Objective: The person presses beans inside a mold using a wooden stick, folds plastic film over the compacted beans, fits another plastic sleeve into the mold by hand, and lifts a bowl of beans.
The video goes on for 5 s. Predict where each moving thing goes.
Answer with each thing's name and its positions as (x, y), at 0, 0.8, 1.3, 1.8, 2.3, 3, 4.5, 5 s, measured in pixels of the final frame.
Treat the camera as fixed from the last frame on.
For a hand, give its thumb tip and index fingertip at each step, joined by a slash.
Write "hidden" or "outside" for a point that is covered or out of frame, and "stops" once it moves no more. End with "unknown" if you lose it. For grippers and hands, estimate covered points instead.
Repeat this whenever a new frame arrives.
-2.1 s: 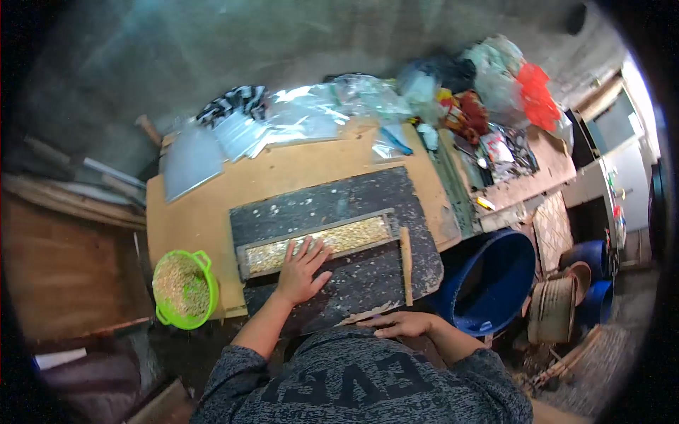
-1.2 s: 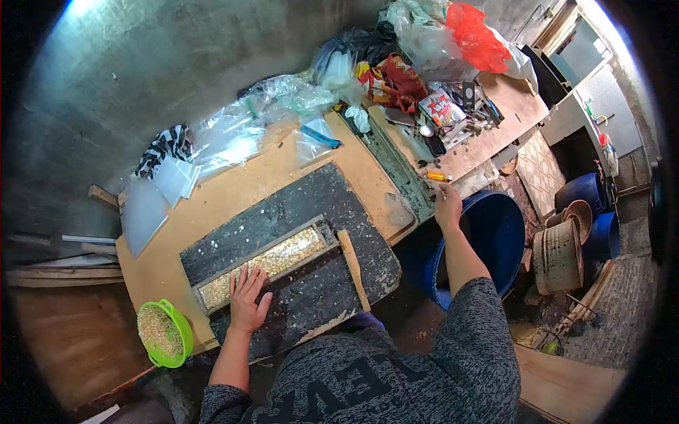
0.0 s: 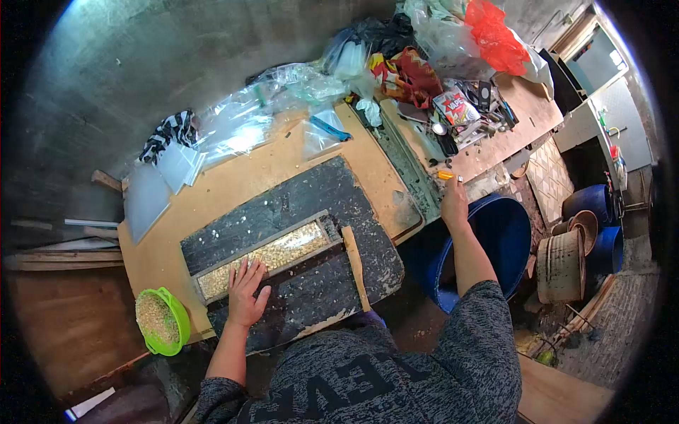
small thin piercing pin: hidden hidden hidden (337, 257) hidden hidden (250, 268) (252, 267)
right hand: (447, 190)/(448, 186) (392, 240)/(389, 231) (395, 236)/(398, 231) (339, 255)/(340, 252) (397, 233)/(398, 228) (396, 238)/(398, 232) (254, 269)/(251, 263) (255, 268)/(251, 263)

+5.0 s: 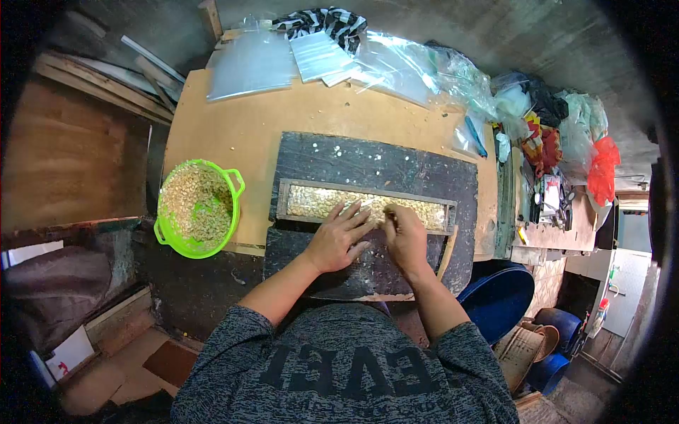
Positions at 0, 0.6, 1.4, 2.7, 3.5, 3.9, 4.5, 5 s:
small thin piercing pin: (385, 213) (455, 231) (441, 221) (423, 215) (400, 213) (397, 215) (409, 227) (359, 211)
left hand: (366, 246)/(373, 222) (396, 249)/(403, 222) (420, 253)/(432, 228) (404, 253)/(411, 227) (384, 253)/(392, 226) (384, 254)/(392, 226) (349, 242)/(355, 218) (342, 245)/(349, 219)
right hand: (387, 217)/(388, 210) (455, 236)/(455, 232) (447, 225)/(447, 219) (428, 219)/(427, 213) (405, 218)/(405, 210) (401, 221)/(401, 213) (410, 231)/(410, 226) (364, 214)/(364, 207)

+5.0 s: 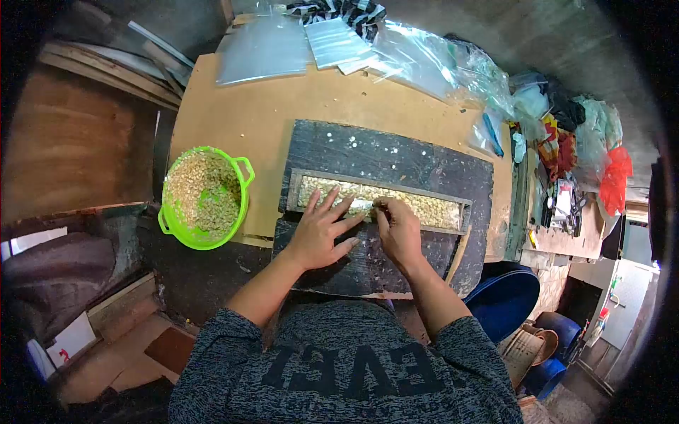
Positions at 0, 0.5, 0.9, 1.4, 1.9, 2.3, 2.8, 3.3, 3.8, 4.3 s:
small thin piercing pin: (373, 206) (379, 202) (354, 201) (342, 199) (335, 197) (330, 195) (327, 191) (324, 187) (350, 194) (375, 200)
left hand: (355, 240)/(362, 214) (351, 241)/(356, 213) (332, 238)/(335, 211) (330, 237)/(334, 210) (329, 238)/(328, 216) (316, 237)/(316, 210) (314, 238)/(307, 219) (314, 238)/(314, 208) stops
right hand: (379, 210)/(379, 202) (381, 209)/(383, 198) (360, 204)/(361, 197) (346, 205)/(347, 194) (331, 207)/(330, 196) (333, 200)/(335, 191) (313, 203)/(312, 195) (326, 194)/(330, 185) (314, 193)/(316, 184) (381, 205)/(380, 197)

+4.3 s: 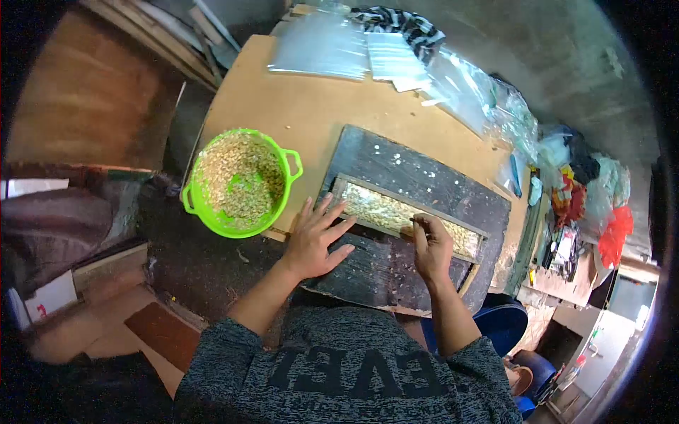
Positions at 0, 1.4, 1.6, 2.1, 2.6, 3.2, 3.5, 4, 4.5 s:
rectangular wooden mold frame: (408, 217) (408, 217) (408, 217) (408, 217) (408, 217) (408, 217) (408, 217) (409, 219) (417, 202)
plastic-wrapped slab of beans: (408, 216) (408, 216) (408, 216) (408, 216) (408, 216) (408, 216) (408, 216) (410, 218) (419, 201)
small thin piercing pin: (412, 219) (500, 244) (503, 250) (511, 220) hidden hidden hidden hidden hidden
left hand: (351, 248)/(355, 218) (390, 262)/(397, 233) (395, 263)/(402, 235) (404, 268)/(412, 240) (397, 268)/(399, 239) (395, 267)/(399, 237) (372, 255)/(373, 222) (350, 222)/(331, 183) (359, 205)/(341, 163)
right hand: (416, 225)/(417, 217) (500, 249)/(502, 244) (497, 253)/(499, 248) (510, 221)/(510, 219) (508, 205)/(508, 203) (510, 207)/(511, 205) (499, 246)/(506, 240) (468, 265)/(482, 254) (477, 251)/(488, 239)

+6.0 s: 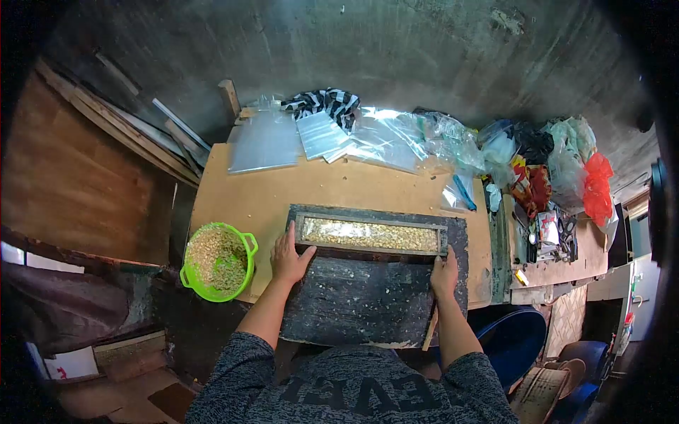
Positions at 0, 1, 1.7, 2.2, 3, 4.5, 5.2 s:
rectangular wooden mold frame: (370, 235) (375, 231) (370, 262) (370, 259) stops
left hand: (314, 247)/(290, 220) (312, 249)/(284, 220) (311, 278)/(287, 250) (312, 272)/(284, 246) stops
right hand: (437, 258)/(450, 245) (447, 258)/(459, 243) (438, 286)/(449, 272) (439, 279)/(452, 265) (439, 278)/(452, 265) (443, 280)/(450, 271) (443, 278)/(450, 270)

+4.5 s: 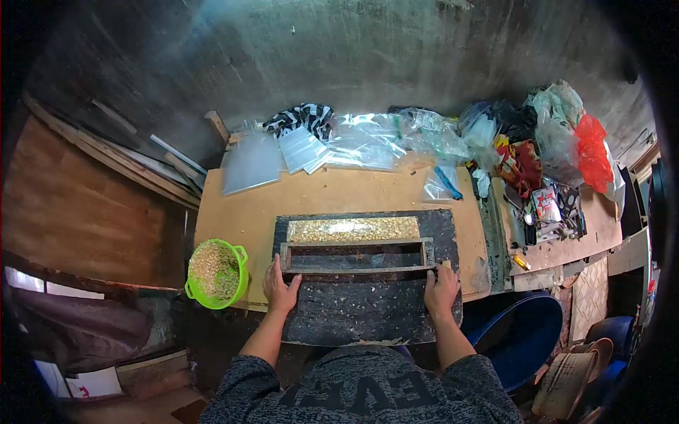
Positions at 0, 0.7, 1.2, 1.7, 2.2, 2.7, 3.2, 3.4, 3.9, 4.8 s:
clear empty plastic sleeve: hidden hidden hidden hidden (242, 166) (239, 168) (202, 167) (191, 173) (191, 201) (324, 291)
left hand: (300, 277)/(275, 254) (300, 276)/(274, 254) (297, 281)/(270, 258) (287, 322)/(268, 294) (267, 327)/(256, 306) (262, 327)/(255, 308) (255, 326)/(250, 306) (253, 326)/(246, 306) (280, 315)/(263, 286) (316, 301)/(274, 273)
right hand: (430, 274)/(438, 264) (430, 273)/(437, 263) (439, 272)/(442, 260) (330, 187)/(334, 177) (269, 173)/(269, 163) (264, 173)/(267, 172) (212, 140)/(216, 140) (203, 138)/(202, 137) (225, 180)/(224, 170) (391, 325)/(392, 319)

